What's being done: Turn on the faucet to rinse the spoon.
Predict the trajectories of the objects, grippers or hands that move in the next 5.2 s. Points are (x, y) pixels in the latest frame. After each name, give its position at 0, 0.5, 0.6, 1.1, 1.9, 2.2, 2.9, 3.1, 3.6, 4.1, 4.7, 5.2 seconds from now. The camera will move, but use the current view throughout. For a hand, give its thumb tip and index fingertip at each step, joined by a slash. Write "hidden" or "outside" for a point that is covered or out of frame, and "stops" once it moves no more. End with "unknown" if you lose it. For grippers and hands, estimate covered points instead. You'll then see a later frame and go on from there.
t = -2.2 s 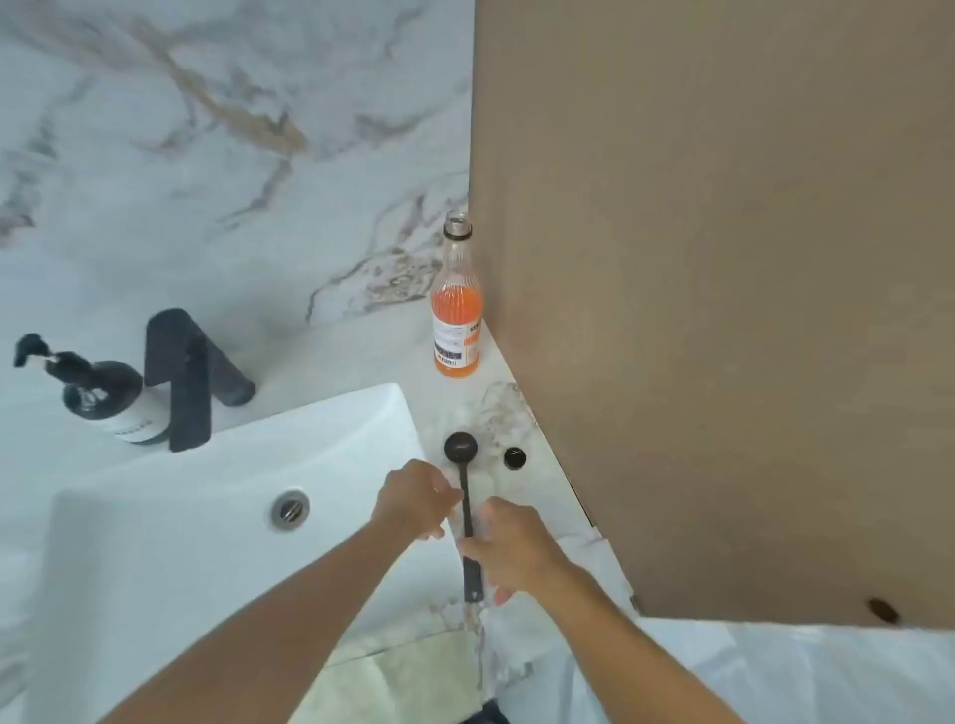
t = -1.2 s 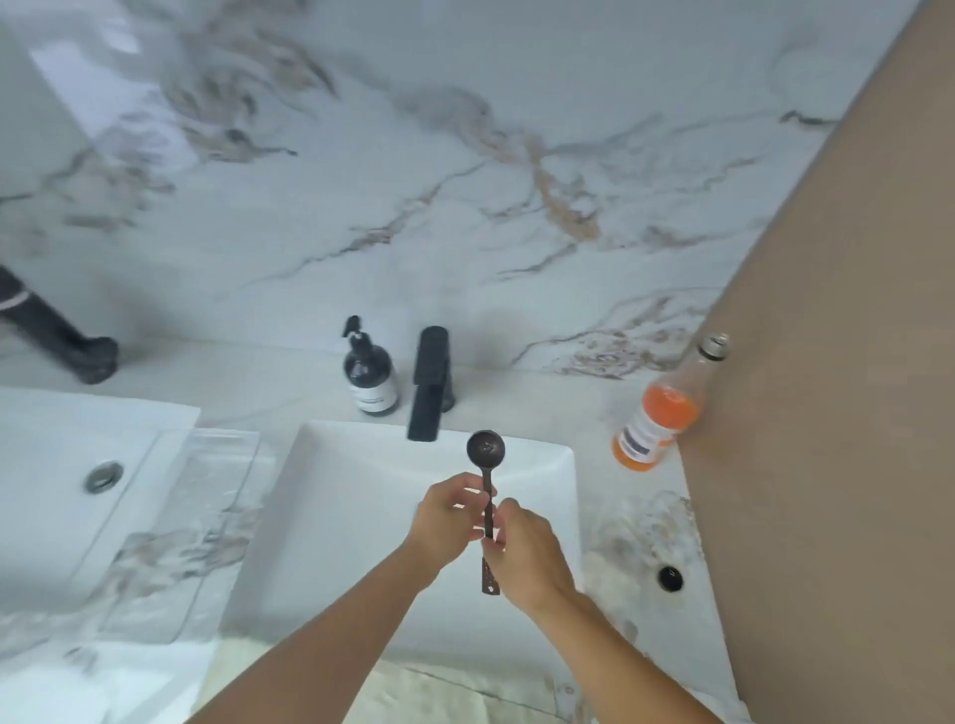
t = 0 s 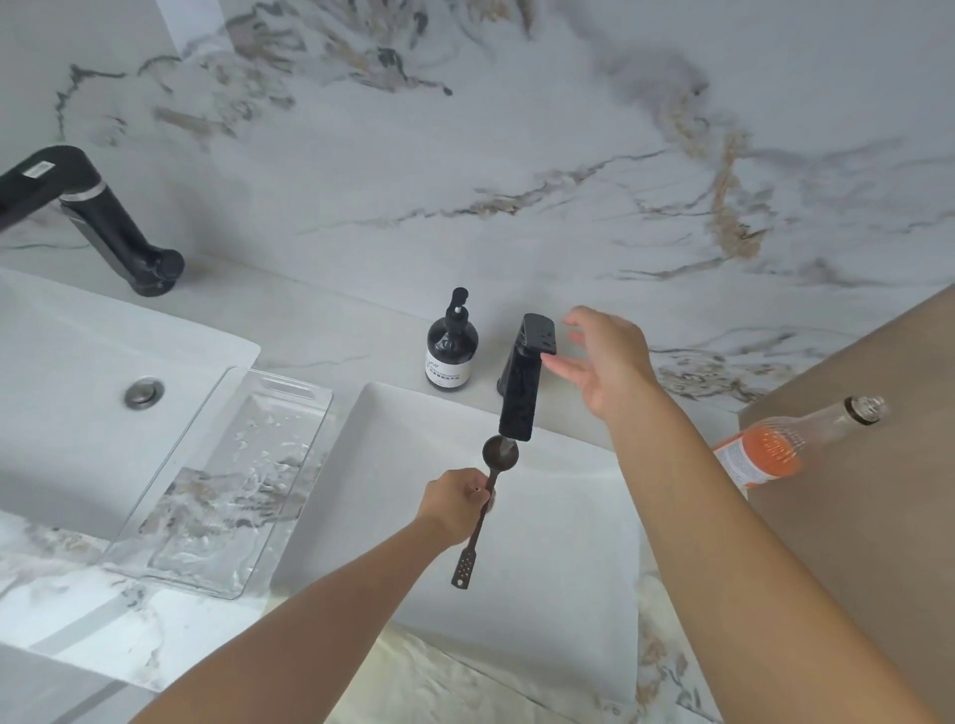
dark brown long-handled spoon: (483, 509) (489, 507) (492, 506) (504, 515) (502, 449) (516, 458) (529, 476) (542, 453) (493, 520) (472, 486) (466, 494) (468, 514)
left hand: (477, 495)/(491, 502) (485, 490)/(494, 502) (495, 486)/(501, 497) (500, 453)/(516, 459) (486, 452)/(498, 447) (499, 450)/(503, 459) (499, 466)/(523, 469) (500, 461)/(508, 468) (528, 462)/(531, 469) (495, 463)/(491, 488) (459, 498)/(471, 513) (461, 519)/(475, 530)
right hand: (566, 323)/(571, 321) (499, 469)/(494, 459) (503, 462)/(502, 457) (504, 448)/(505, 444) (510, 457)/(513, 479) (522, 460)/(530, 481) (533, 477)/(551, 499) (552, 445)/(568, 432) (491, 521)/(492, 532) (528, 456)/(528, 443) (572, 386)/(574, 347) (532, 465)/(543, 445)

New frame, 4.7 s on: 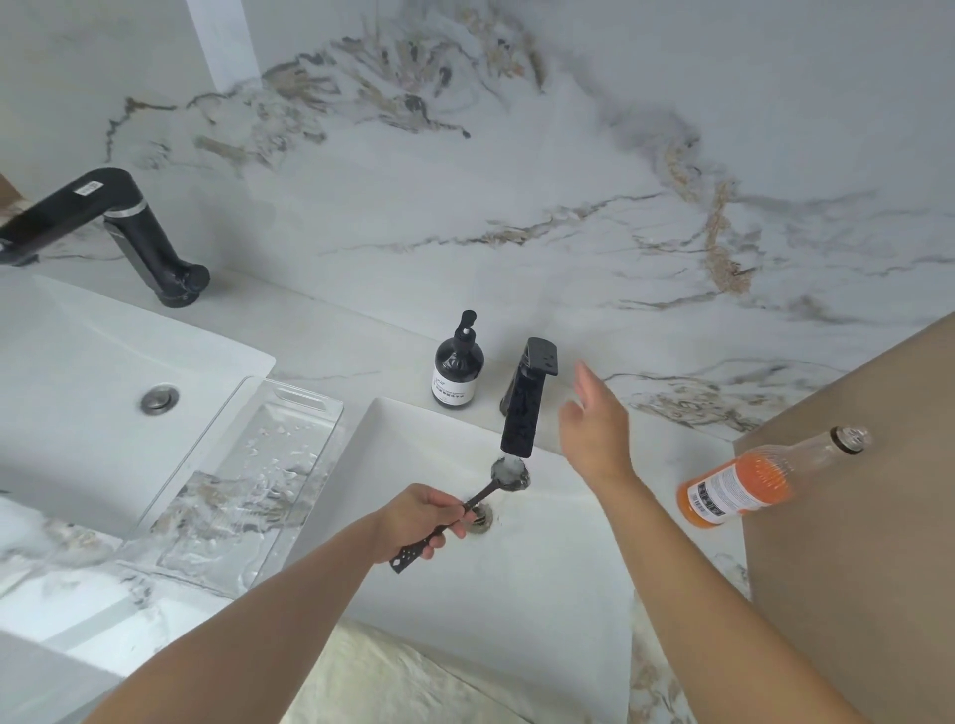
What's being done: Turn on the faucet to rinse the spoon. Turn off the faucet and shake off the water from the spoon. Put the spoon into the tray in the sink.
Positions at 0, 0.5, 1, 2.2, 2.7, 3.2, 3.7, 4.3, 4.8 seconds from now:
dark brown long-handled spoon: (467, 508) (468, 526) (537, 480) (596, 557) (589, 575) (566, 578) (528, 568) (312, 476) (239, 488)
left hand: (460, 512)/(471, 526) (461, 531)/(474, 542) (508, 519)/(522, 527) (568, 620)/(561, 633) (565, 636)/(567, 649) (551, 651)/(551, 660) (503, 625)/(501, 628) (278, 530)/(276, 521) (199, 524)/(218, 531)
right hand: (572, 406)/(574, 370) (531, 480)/(542, 463) (598, 439)/(581, 406) (585, 541)/(587, 546) (590, 592)/(597, 560) (558, 587)/(549, 578) (513, 569)/(511, 566) (307, 479)/(308, 474) (245, 500)/(232, 483)

